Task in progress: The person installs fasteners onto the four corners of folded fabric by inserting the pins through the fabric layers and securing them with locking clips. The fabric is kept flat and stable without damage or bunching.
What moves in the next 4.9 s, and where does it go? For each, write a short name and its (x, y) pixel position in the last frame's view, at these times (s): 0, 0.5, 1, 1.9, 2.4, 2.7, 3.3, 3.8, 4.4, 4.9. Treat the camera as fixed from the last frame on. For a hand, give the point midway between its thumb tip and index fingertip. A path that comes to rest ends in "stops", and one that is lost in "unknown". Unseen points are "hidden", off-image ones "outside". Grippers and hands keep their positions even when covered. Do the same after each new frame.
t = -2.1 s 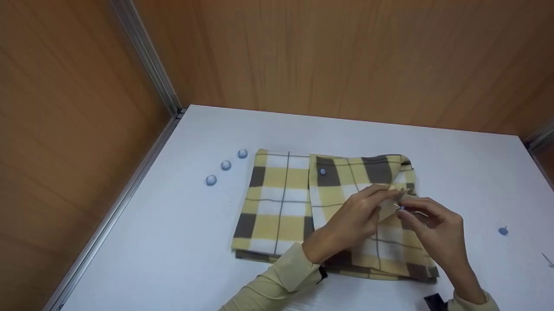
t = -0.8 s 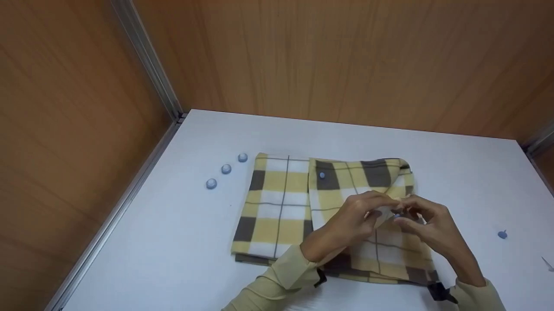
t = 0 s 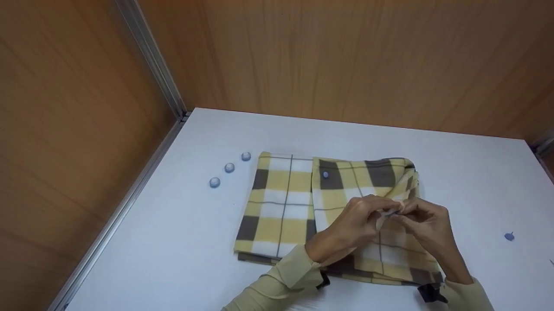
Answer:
left hand: (386, 208) (383, 210) (384, 212) (388, 208) (387, 212) (351, 205) (248, 173) (217, 177) (214, 181) (217, 184)
right hand: (394, 215) (396, 215) (393, 218) (400, 215) (396, 213) (398, 213) (400, 214) (403, 216) stops

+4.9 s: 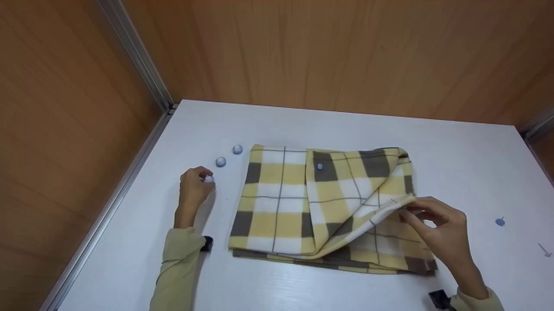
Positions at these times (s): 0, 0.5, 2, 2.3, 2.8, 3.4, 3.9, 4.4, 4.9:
round blue locking clip: (209, 179) (246, 165) (364, 192) (374, 198) (384, 201) (386, 202) (390, 204) hidden hidden
left hand: (208, 179) (247, 165) (361, 192) (371, 198) (380, 202) (385, 203) (390, 205) (394, 210) (380, 194)

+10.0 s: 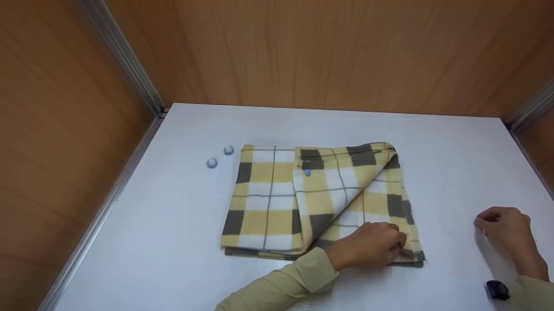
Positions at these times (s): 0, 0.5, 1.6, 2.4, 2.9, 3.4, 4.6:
blue-headed fastener pin: hidden hidden (450, 196) (395, 193) (386, 192) (375, 190) hidden
left hand: (397, 250) (399, 238) (369, 185) (362, 178) (363, 178) (366, 180) (364, 187)
right hand: (473, 222) (476, 220) (444, 198) (388, 196) (379, 195) (372, 192) (368, 191)

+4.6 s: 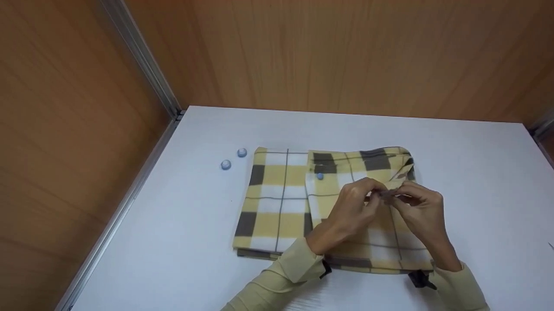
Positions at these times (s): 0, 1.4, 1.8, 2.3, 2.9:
left hand: (378, 193) (382, 201) (378, 204) (359, 196) (300, 169)
right hand: (382, 197) (386, 195) (384, 197) (395, 191) (401, 198)

